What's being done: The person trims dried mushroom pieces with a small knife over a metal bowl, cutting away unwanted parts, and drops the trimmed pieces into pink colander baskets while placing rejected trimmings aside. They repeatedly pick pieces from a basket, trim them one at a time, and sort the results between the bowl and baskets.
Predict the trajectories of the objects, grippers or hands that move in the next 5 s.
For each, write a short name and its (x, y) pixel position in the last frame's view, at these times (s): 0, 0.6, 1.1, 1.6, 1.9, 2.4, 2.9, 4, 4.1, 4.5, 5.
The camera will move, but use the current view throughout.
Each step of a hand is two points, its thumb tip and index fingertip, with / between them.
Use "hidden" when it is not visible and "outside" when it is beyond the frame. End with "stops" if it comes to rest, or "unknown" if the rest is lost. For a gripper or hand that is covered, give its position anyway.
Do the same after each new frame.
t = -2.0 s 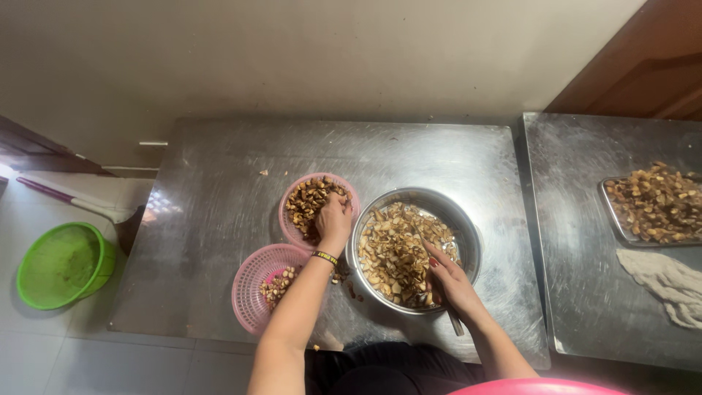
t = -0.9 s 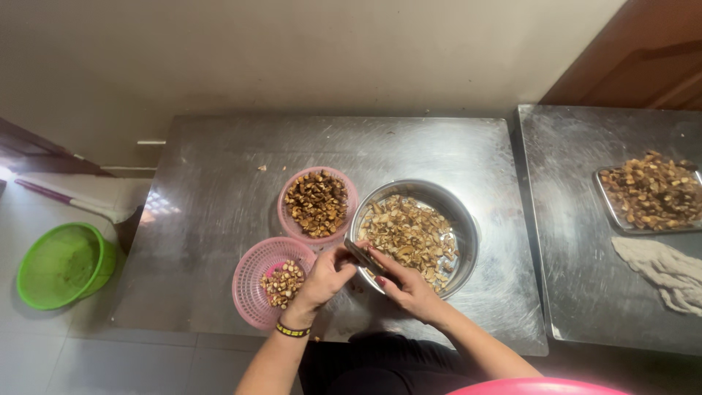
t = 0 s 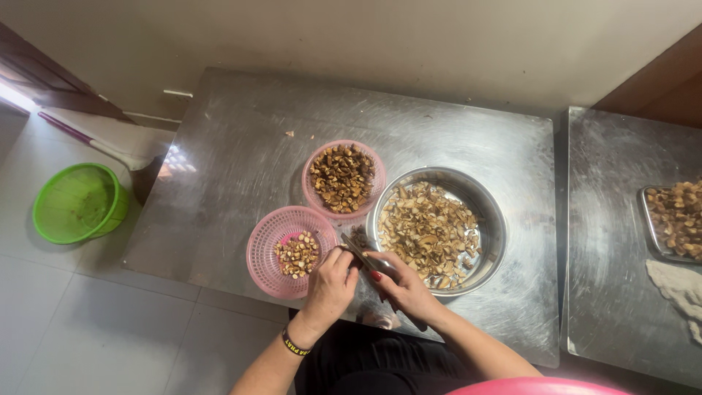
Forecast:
small knife with dark blade: (371, 266) (375, 265) (414, 244) (454, 236) (457, 259) (443, 233) (461, 249) (461, 248) (469, 248) (443, 234) (453, 258)
dried mushroom piece: (353, 257) (348, 243) (407, 230) (440, 226) (444, 219) (434, 217) (447, 219) (445, 216) (438, 214) (428, 216) (433, 218)
left hand: (356, 268)/(354, 261) (350, 251)/(351, 236) (408, 232)/(417, 218) (447, 233)/(457, 221) (438, 220)/(447, 211) (437, 217)/(448, 209) (442, 219)/(451, 211) (438, 215)/(446, 209) (433, 214)/(440, 207) (434, 218)/(443, 210) (436, 226)/(443, 215)
right hand: (375, 275)/(367, 256) (378, 256)/(366, 232) (415, 261)/(419, 233) (451, 249)/(458, 223) (463, 240)/(458, 217) (443, 249)/(449, 218) (467, 238)/(456, 220) (468, 239)/(453, 219) (476, 235)/(465, 213) (446, 255)/(448, 218) (450, 246)/(445, 223)

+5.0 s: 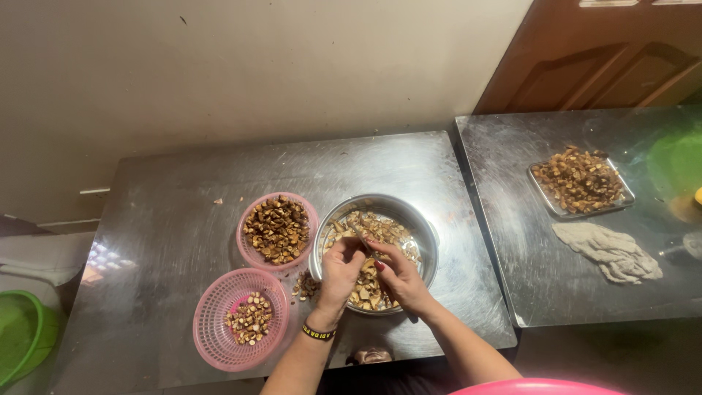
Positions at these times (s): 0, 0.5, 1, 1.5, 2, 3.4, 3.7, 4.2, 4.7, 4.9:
small knife with dark blade: (386, 274) (379, 261) (374, 257) (399, 268) (372, 261) (369, 260) (369, 262) (383, 278) (385, 277) (393, 263)
right hand: (379, 265)/(371, 245) (381, 266)/(372, 240) (375, 268)/(374, 246) (398, 253)/(379, 243) (377, 275)/(371, 240) (374, 273)/(368, 238) (373, 273)/(367, 242) (378, 265)/(367, 246) (381, 260)/(367, 245) (394, 249)/(378, 238)

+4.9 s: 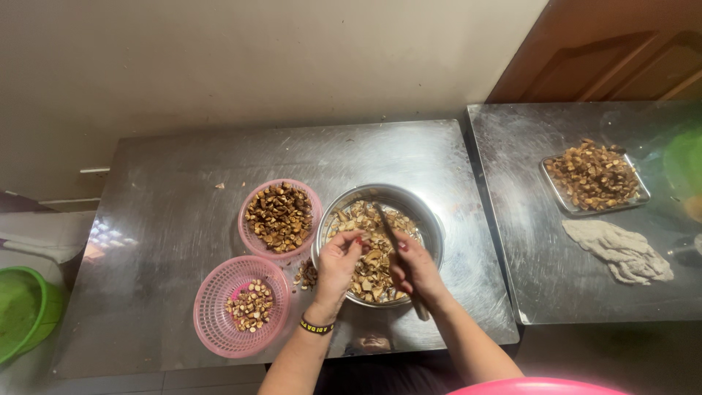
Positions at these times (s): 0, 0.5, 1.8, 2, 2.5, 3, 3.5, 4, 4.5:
small knife with dark blade: (398, 257) (372, 255) (409, 256) (408, 258) (404, 266) (403, 273) (394, 269) (407, 262) (407, 266)
dried mushroom piece: (361, 237) (354, 240) (353, 234) (355, 233) (374, 240) (372, 251) (379, 244) (366, 241) (379, 240)
left hand: (360, 242)/(363, 231) (359, 242)/(366, 234) (353, 238)/(355, 232) (354, 239)/(356, 227) (374, 242)/(372, 239) (370, 255)/(370, 251) (375, 248)/(377, 243) (365, 247)/(366, 244) (376, 244)/(380, 238)
right hand: (401, 243)/(384, 230) (381, 269)/(371, 235) (411, 242)/(396, 238) (410, 246)/(398, 247) (404, 251)/(382, 240) (404, 258)/(387, 259) (395, 258)/(385, 242) (408, 248)/(390, 233) (408, 253)/(389, 237)

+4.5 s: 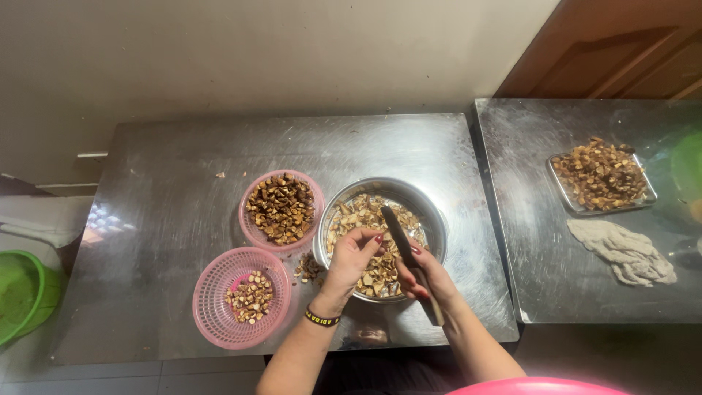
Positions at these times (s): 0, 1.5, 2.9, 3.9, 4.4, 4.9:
dried mushroom piece: (383, 236) (383, 253) (377, 242) hidden hidden hidden
left hand: (380, 239)/(384, 234) (380, 254)/(375, 247) (374, 247)/(374, 243) (301, 217)/(302, 215) (302, 228)/(303, 220) (310, 220)/(310, 206)
right hand: (413, 250)/(393, 233) (413, 265)/(386, 254) (414, 248)/(405, 228) (411, 258)/(403, 262) (408, 258)/(399, 260) (401, 257)/(391, 254)

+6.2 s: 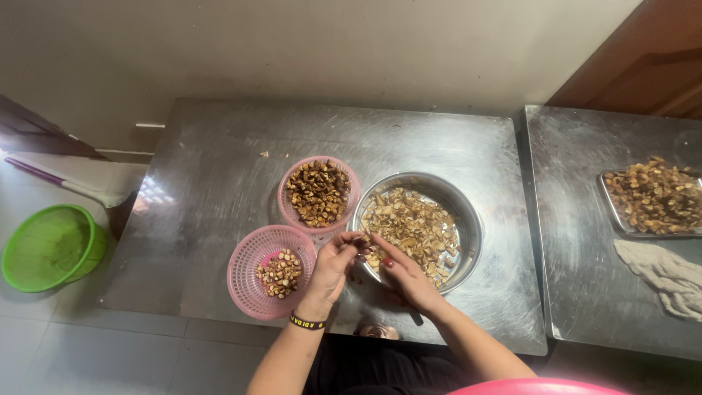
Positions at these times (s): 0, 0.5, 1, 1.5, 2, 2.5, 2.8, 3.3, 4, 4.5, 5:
small knife with dark blade: (393, 280) (371, 259) (373, 267) (370, 270) (378, 287) (362, 272) (380, 266) (406, 252) (410, 248) (416, 241) (426, 227)
dried mushroom piece: (360, 241) (352, 250) (353, 256) (349, 260) (350, 265) (336, 250) (353, 240) (392, 240) (396, 239) (400, 227) (412, 217)
left hand: (357, 246)/(360, 236) (350, 258)/(359, 246) (356, 260)/(365, 243) (355, 264)/(363, 256) (347, 266)/(353, 266) (334, 252)/(335, 243) (352, 247)/(352, 236) (394, 239)/(399, 233) (401, 242)/(404, 226) (406, 227)/(410, 220) (416, 222)/(419, 206)
right hand: (384, 261)/(374, 232) (377, 275)/(370, 243) (382, 284)/(370, 252) (382, 281)/(370, 260) (367, 263)/(354, 245) (358, 262)/(341, 247) (384, 259)/(366, 240) (409, 266)/(407, 233) (412, 261)/(410, 233) (419, 258)/(419, 224) (425, 238)/(425, 213)

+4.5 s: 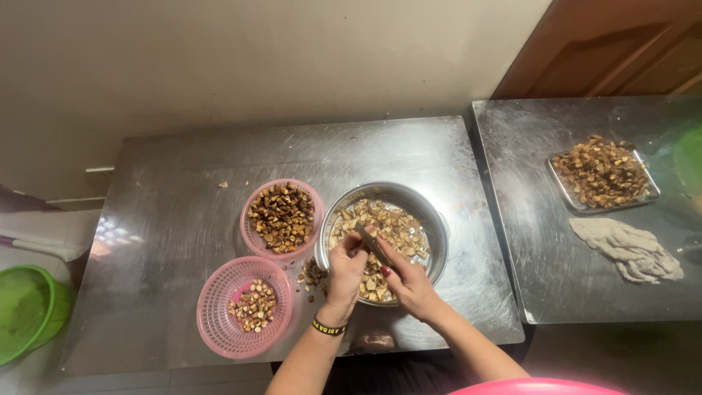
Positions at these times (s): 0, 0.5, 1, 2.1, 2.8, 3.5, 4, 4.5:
small knife with dark blade: (381, 256) (387, 240) (408, 258) (376, 249) (393, 275) (374, 245) (395, 249) (372, 242)
dried mushroom piece: (363, 244) (374, 231) (383, 223) (364, 241) (371, 240) (361, 238) (371, 235) (360, 235)
left hand: (369, 242)/(372, 235) (378, 235)/(379, 220) (378, 233)/(380, 220) (370, 241)/(374, 228) (368, 246)/(372, 235) (365, 240)/(370, 227) stops
right hand: (385, 272)/(381, 238) (388, 251)/(385, 226) (406, 239)/(397, 221) (382, 267)/(380, 234) (387, 254)/(374, 238) (380, 262)/(377, 230) (401, 240)/(382, 230) (379, 260)/(377, 228)

